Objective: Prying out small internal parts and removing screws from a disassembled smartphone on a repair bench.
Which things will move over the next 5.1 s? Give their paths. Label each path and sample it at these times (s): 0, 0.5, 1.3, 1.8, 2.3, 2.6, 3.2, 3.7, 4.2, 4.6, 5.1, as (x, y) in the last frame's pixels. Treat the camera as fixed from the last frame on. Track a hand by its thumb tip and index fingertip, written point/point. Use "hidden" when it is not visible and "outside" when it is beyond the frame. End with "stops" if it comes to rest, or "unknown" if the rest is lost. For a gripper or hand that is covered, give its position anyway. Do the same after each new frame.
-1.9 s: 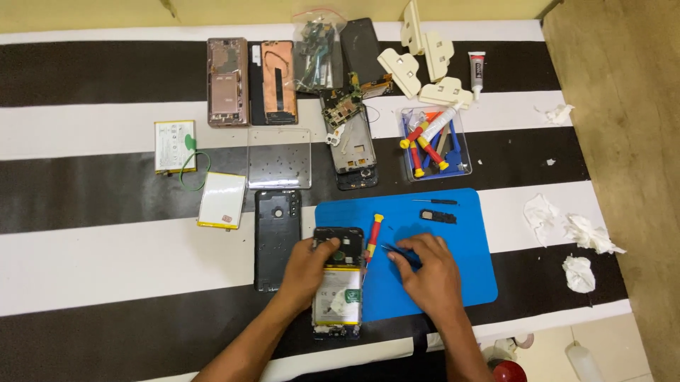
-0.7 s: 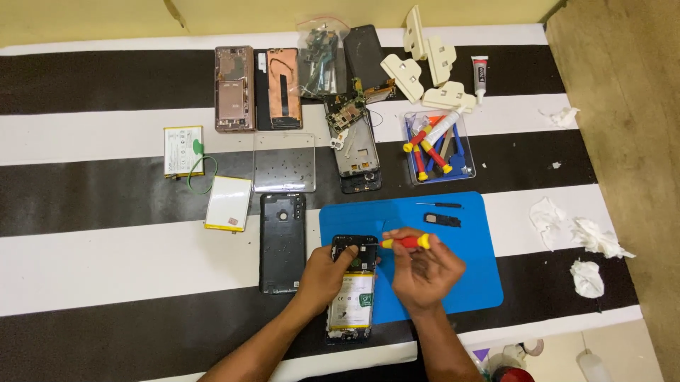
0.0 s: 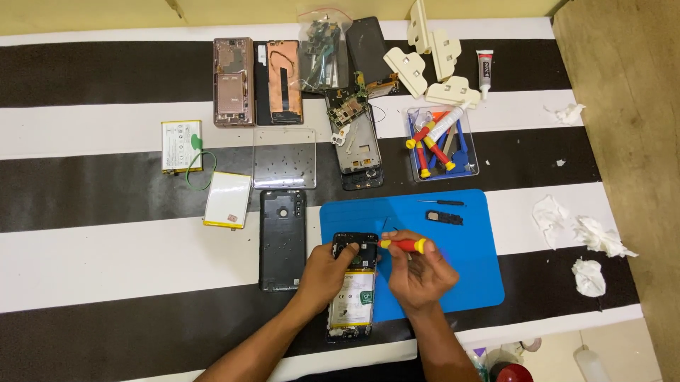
right hand: (395, 245)/(428, 238) (375, 265)/(407, 257) (382, 260)/(400, 256) (380, 257)/(401, 260) (377, 263)/(408, 258) (377, 256)/(409, 258) (385, 253)/(397, 256) (390, 251)/(407, 252) (392, 250)/(417, 252) (390, 251)/(390, 255) (391, 259)/(390, 265)

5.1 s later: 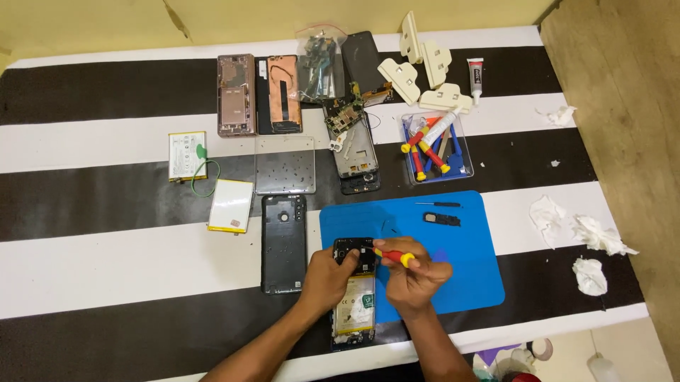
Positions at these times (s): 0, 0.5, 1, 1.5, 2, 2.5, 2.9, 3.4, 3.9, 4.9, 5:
opened smartphone with exposed battery: (354, 293) (354, 293) (345, 287) (357, 302) (358, 301) (361, 296) (367, 289) (366, 290) (336, 264) (361, 283) (360, 283)
red and yellow screwdriver: (393, 256) (389, 260) (447, 235) (450, 244) (428, 241) (421, 238) (428, 237) (442, 236) (409, 260) (405, 303) (405, 303)
dark-handled metal tweezers: hidden hidden (406, 258) (406, 258) (406, 258) (406, 258) (406, 258) (406, 258) (406, 258) (401, 225) (372, 236)
left hand: (356, 250)/(358, 260) (356, 251)/(356, 264) (352, 243)/(346, 271) (366, 264)/(368, 274) (364, 262)/(368, 272) (361, 284)/(365, 261) (368, 275)/(366, 250) (371, 269)/(369, 247) (332, 244)/(325, 207) (364, 262)/(358, 232) (363, 261)/(359, 235)
right hand: (386, 257)/(385, 263) (383, 258)/(387, 260) (443, 232)/(482, 222) (448, 243)/(482, 233) (424, 242)/(456, 227) (418, 240)/(446, 223) (426, 237)/(454, 223) (441, 235)/(472, 224) (406, 259)/(430, 240) (407, 233)/(399, 219) (372, 238)/(368, 226)

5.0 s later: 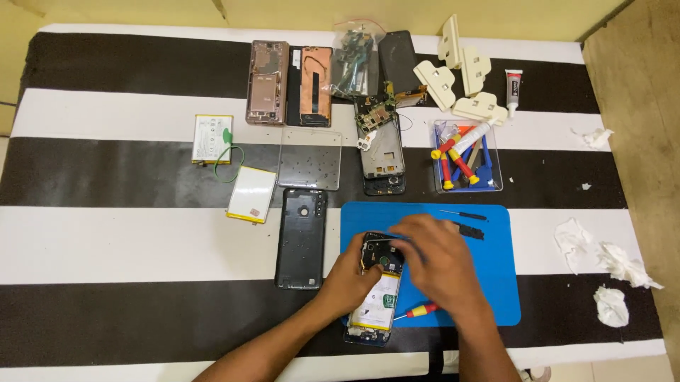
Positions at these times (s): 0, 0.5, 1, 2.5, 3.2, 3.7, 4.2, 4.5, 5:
dark-handled metal tweezers: (398, 241) (329, 239) hidden (425, 243) (433, 256) (433, 254) (433, 252) (441, 263) (439, 265)
left hand: (380, 265)/(378, 239) (380, 265)/(381, 263) (378, 270)/(384, 261) (365, 257)/(366, 241) stops
right hand: (396, 244)/(392, 230) (344, 237)/(344, 242) (344, 237)/(342, 244) (419, 247)/(418, 240) (427, 255)/(424, 250) (440, 286)/(418, 252) (444, 268)/(429, 232) (436, 270)/(436, 258) (438, 268)/(437, 260)

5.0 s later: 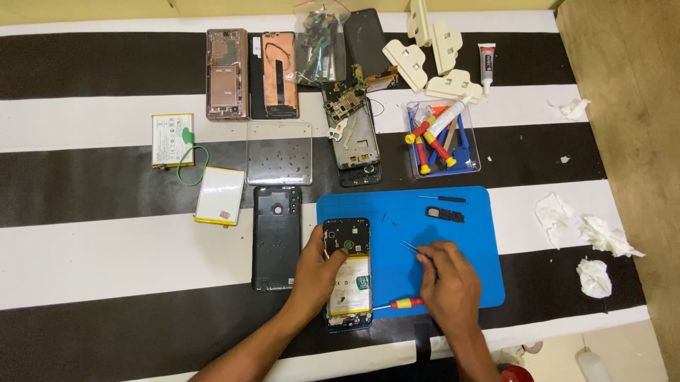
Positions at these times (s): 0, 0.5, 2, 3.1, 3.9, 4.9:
dark-handled metal tweezers: (421, 254) (413, 236) (413, 239) (413, 263) (411, 262) (382, 252)
right hand: (421, 256)/(419, 248) (417, 237)/(408, 233) (415, 243)/(410, 236) (406, 263)/(409, 255) (404, 260)/(408, 254) (377, 249)/(375, 253)

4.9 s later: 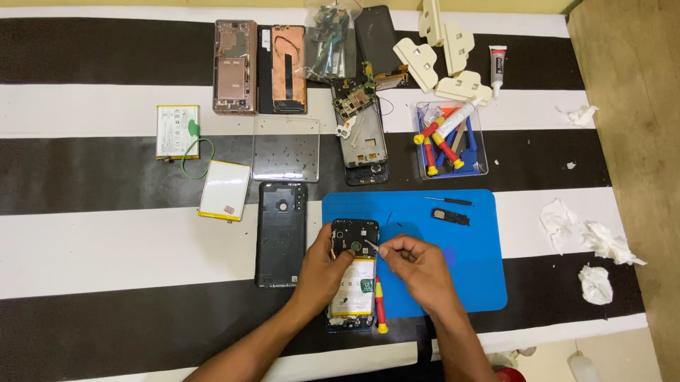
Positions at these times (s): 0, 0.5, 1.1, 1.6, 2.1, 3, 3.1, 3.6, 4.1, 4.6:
dark-handled metal tweezers: (387, 253) (372, 246) (372, 247) (373, 249) (374, 249) (380, 238) stops
right hand: (382, 249)/(380, 253) (374, 245)/(369, 246) (371, 246)/(367, 247) (369, 250)/(368, 254) (370, 248)/(368, 250) (389, 230)/(380, 239) (386, 229)/(377, 239) (384, 227)/(376, 239) (385, 228)/(376, 238) (379, 230)/(372, 237)

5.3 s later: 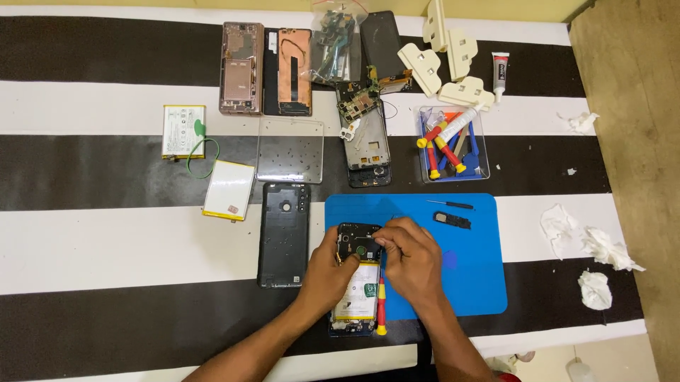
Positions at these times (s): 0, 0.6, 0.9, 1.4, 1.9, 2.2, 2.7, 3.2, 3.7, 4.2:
dark-handled metal tweezers: (378, 237) (374, 239) (374, 239) (374, 240) (374, 237) (400, 229) (410, 226) (408, 226) (417, 230) (369, 238)
left hand: (353, 258)/(357, 236) (354, 246)/(355, 240) (347, 248)/(354, 244) (350, 248)/(356, 244) (353, 237)/(357, 241) (357, 238)/(359, 241) (356, 236)/(359, 238) (349, 238)/(355, 237) (332, 224)/(355, 229) (332, 225)/(353, 237)
right hand: (382, 231)/(375, 239) (381, 238)/(375, 239) (383, 237)/(375, 239) (381, 239)/(375, 237) (383, 238)/(376, 235) (405, 231)/(402, 227) (409, 226)/(407, 220) (405, 227)/(403, 220) (414, 232)/(412, 220) (374, 240)/(372, 234)

